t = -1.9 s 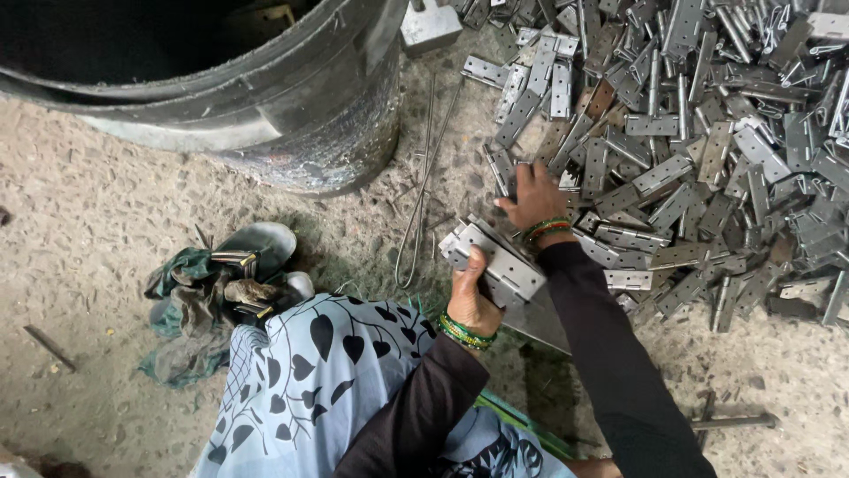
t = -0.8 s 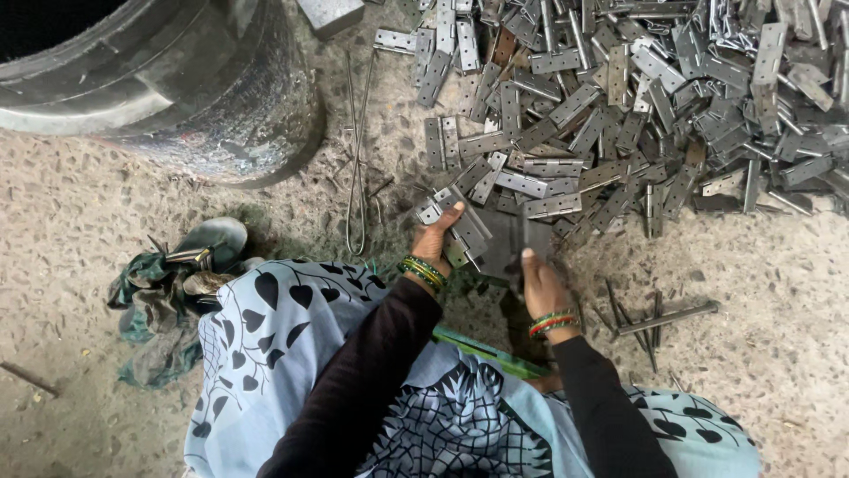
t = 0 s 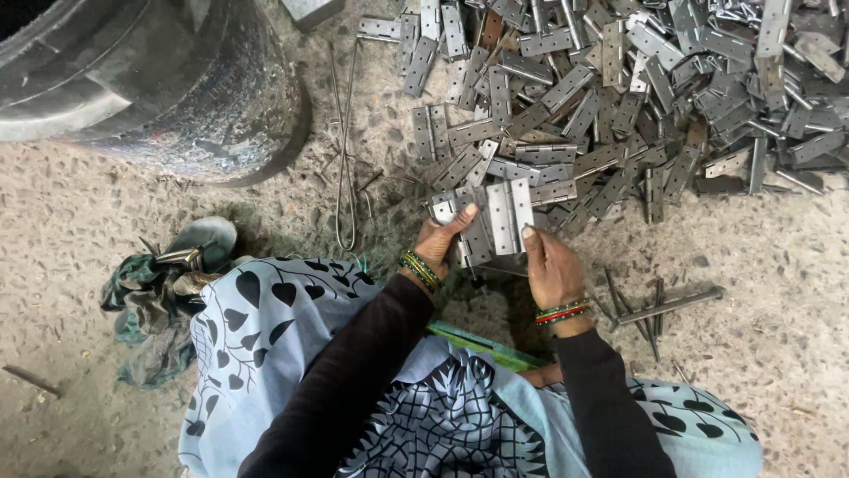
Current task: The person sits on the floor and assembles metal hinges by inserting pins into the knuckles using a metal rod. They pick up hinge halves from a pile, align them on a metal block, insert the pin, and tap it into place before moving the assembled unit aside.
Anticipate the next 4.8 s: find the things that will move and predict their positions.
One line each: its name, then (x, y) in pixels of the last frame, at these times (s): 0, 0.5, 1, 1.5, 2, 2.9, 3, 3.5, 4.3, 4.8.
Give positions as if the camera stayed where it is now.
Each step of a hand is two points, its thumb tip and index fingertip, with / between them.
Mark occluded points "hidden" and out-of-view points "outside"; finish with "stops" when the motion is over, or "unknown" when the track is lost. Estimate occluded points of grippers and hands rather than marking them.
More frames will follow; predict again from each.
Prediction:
bunch of steel hinges: (462, 226) (458, 219) (456, 215) (450, 221) (463, 227) (458, 222) (463, 222) (472, 227) (465, 223) (450, 213)
steel hinge: (545, 154) (544, 157) (592, 168) (536, 214) (493, 228) (486, 235) hidden hidden hidden hidden
pale steel hinge: hidden hidden hidden hidden hidden hidden hidden (573, 211) (592, 211) (592, 211)
steel hinge: hidden hidden hidden (613, 190) (613, 190) (613, 190) (613, 190) (613, 190) (631, 192) (539, 213)
left hand: (470, 211)/(469, 207) (469, 213)/(465, 215) (464, 207)/(465, 205) (464, 208)/(465, 209) (482, 216)/(475, 213) (470, 213)/(469, 205) (469, 212)/(465, 204) (473, 207)/(471, 202) (465, 208)/(469, 204) (445, 197)/(447, 192)
right hand: (525, 232)/(526, 237) (534, 176)/(540, 158) (611, 170)/(596, 167) (546, 236)/(545, 240) (510, 239)/(514, 229) (497, 241)/(504, 223) (544, 218)/(559, 218) (586, 218)/(586, 214) (624, 199)/(626, 209) (541, 239)/(531, 242)

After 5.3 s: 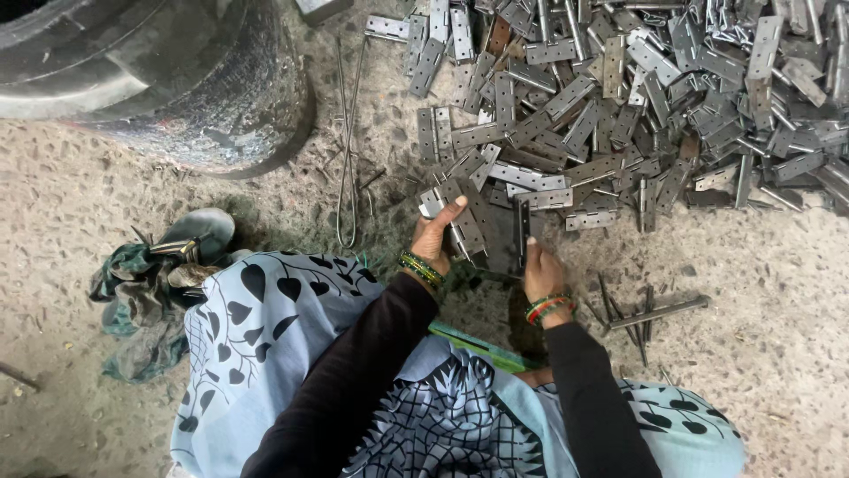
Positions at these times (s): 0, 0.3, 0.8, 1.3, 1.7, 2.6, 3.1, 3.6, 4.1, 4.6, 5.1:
bunch of steel hinges: (454, 219) (461, 226) (475, 232) (467, 229) (485, 236) (494, 238) (513, 234) (502, 222) (507, 225) (507, 231) (510, 231)
thick metal striking rod: (658, 313) (658, 313) (658, 313) (658, 313) (658, 313) (658, 313) (658, 313) (668, 311) (602, 259) (497, 270) (498, 266)
steel hinge: (521, 236) (502, 225) (507, 227) hidden hidden hidden hidden hidden hidden hidden hidden
left hand: (463, 203)/(460, 200) (474, 209)/(472, 211) (485, 224)/(480, 214) (480, 219)/(477, 213) (496, 237)/(491, 221) (492, 226)/(498, 228) (523, 259)/(523, 210) (519, 250)/(515, 208) stops
right hand: (537, 241)/(536, 252) (518, 242)/(522, 237) (522, 241)/(523, 237) (483, 263)/(487, 239) (519, 242)/(520, 231) (515, 247)/(517, 234) (516, 256)/(533, 214) (633, 302)/(665, 321) (656, 270)/(623, 273) (511, 287)/(508, 298) (523, 285)/(526, 293)

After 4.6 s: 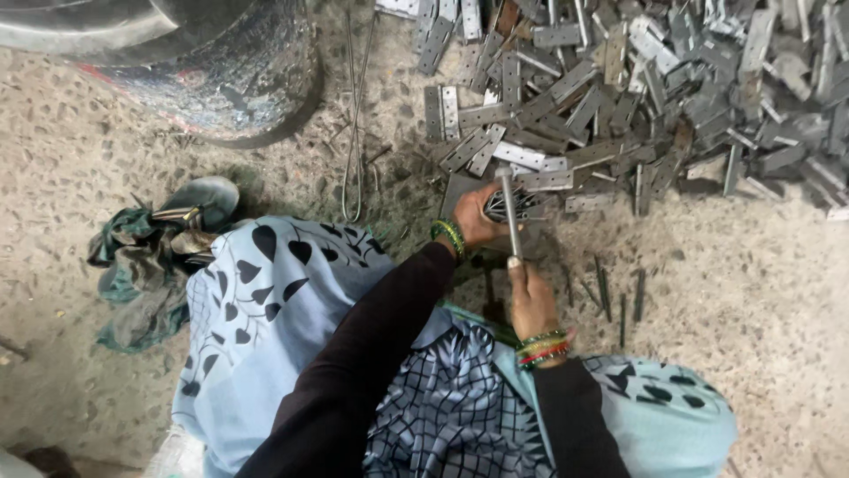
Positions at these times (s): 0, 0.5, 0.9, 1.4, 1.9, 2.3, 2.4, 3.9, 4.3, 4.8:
thick metal striking rod: (511, 223) (516, 218) (755, 295) (731, 230) (624, 167) (537, 209) (580, 183) (518, 212) (529, 215) (527, 220)
right hand: (516, 253)/(511, 266) (528, 249)/(529, 259) (672, 305)/(643, 276) (657, 273)/(622, 266) (601, 252)/(576, 265) (546, 247)/(535, 274) (588, 248)/(567, 268) (535, 257)/(523, 275) (541, 247)/(534, 267) (535, 255)/(531, 282)

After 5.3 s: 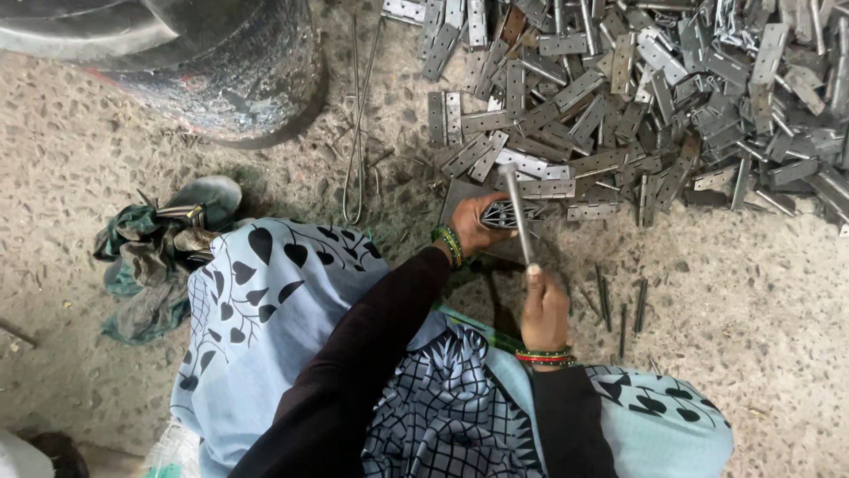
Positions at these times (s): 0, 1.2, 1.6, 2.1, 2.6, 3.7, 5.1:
bunch of steel hinges: (507, 215) (500, 219) (494, 206) (337, 118) hidden hidden hidden
thick metal striking rod: (520, 226) (533, 222) (561, 230) (646, 326) (622, 328) stops
open steel hinge, built into a small stack: (444, 118) (444, 118) (444, 118) (444, 118) (444, 118) (403, 156) (439, 195)
left hand: (515, 235)/(515, 200) (511, 238)/(513, 205) (506, 228)/(500, 200) (321, 151)/(310, 91) outside (406, 145)/(394, 152) (465, 187)/(448, 202)
right hand: (538, 272)/(530, 287) (542, 269)/(538, 278) (558, 270)/(539, 297) (607, 294)/(615, 310) (542, 274)/(565, 266) (432, 164)/(434, 154) (489, 222)/(496, 228)

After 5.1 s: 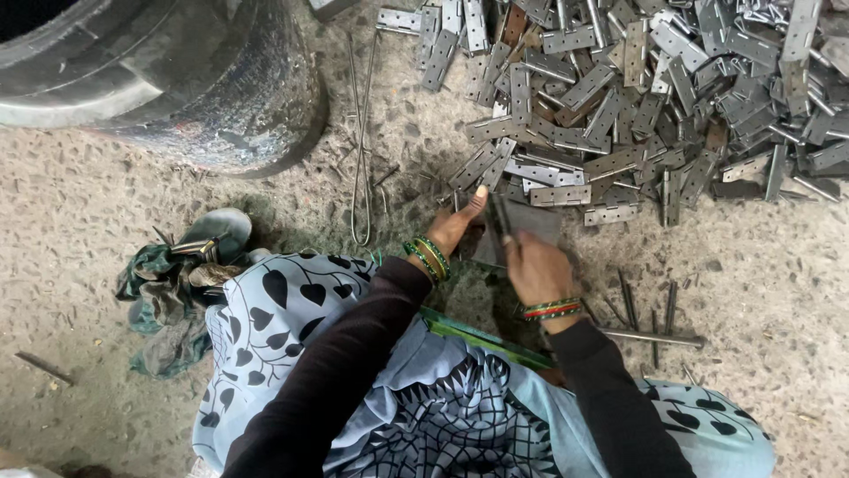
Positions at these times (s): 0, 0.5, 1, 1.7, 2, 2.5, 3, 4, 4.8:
open steel hinge, built into a small stack: (454, 212) (424, 200) (452, 213) (459, 218) (458, 218) (465, 220) (460, 213) (469, 221) (464, 215)
steel hinge: (472, 167) (468, 179) (568, 220) (511, 236) (494, 228) hidden hidden hidden hidden
steel hinge: (560, 195) (560, 195) (560, 195) (560, 195) (560, 195) (558, 204) (582, 197) (507, 229) (502, 228)
left hand: (478, 203)/(464, 217) (436, 186)/(444, 191) (467, 200)/(445, 211) (480, 211)/(465, 219) (477, 202)/(471, 209) (480, 205)/(480, 211) (474, 205)/(469, 210) (497, 229)/(488, 222) (490, 221)/(482, 218)
right hand: (505, 240)/(514, 244) (482, 169)/(469, 158) (569, 222)/(559, 215) (534, 235)/(536, 240) (509, 227)/(515, 223) (563, 216)/(570, 193) (577, 217)/(594, 181) (504, 247)/(529, 235) (501, 245)/(509, 229)

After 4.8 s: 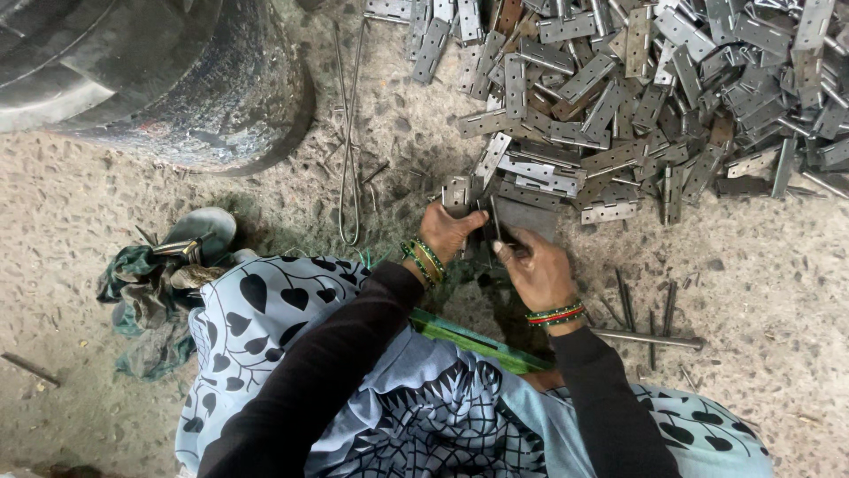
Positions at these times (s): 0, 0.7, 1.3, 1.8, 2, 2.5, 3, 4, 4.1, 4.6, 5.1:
open steel hinge, built into a small stack: (459, 210) (462, 210) (462, 191) (447, 196) (449, 199) (458, 201) (464, 218) (446, 189) (447, 192) (458, 204) (463, 216)
steel hinge: hidden hidden (550, 147) (580, 142) (626, 182) (523, 232) (511, 226) hidden hidden hidden hidden
steel hinge: hidden hidden hidden hidden hidden hidden hidden (640, 130) (602, 190) (540, 220) (501, 223)
left hand: (486, 217)/(478, 213) (487, 223)/(483, 203) (471, 193)/(472, 179) (470, 190)/(474, 181) (472, 194)/(476, 190) (477, 201)/(473, 205) (491, 214)/(476, 213) (464, 185)/(464, 176) (467, 187)/(465, 179) (478, 199)/(476, 192) (493, 212)/(487, 205)
right hand: (496, 244)/(505, 226) (523, 236)/(515, 239) (532, 164)/(546, 137) (590, 152)/(597, 136) (627, 201)/(647, 173) (519, 251)/(533, 227) (527, 226)/(534, 216) (652, 154)/(655, 126) (603, 193)/(600, 164) (533, 236)/(551, 219) (509, 237)/(510, 208)

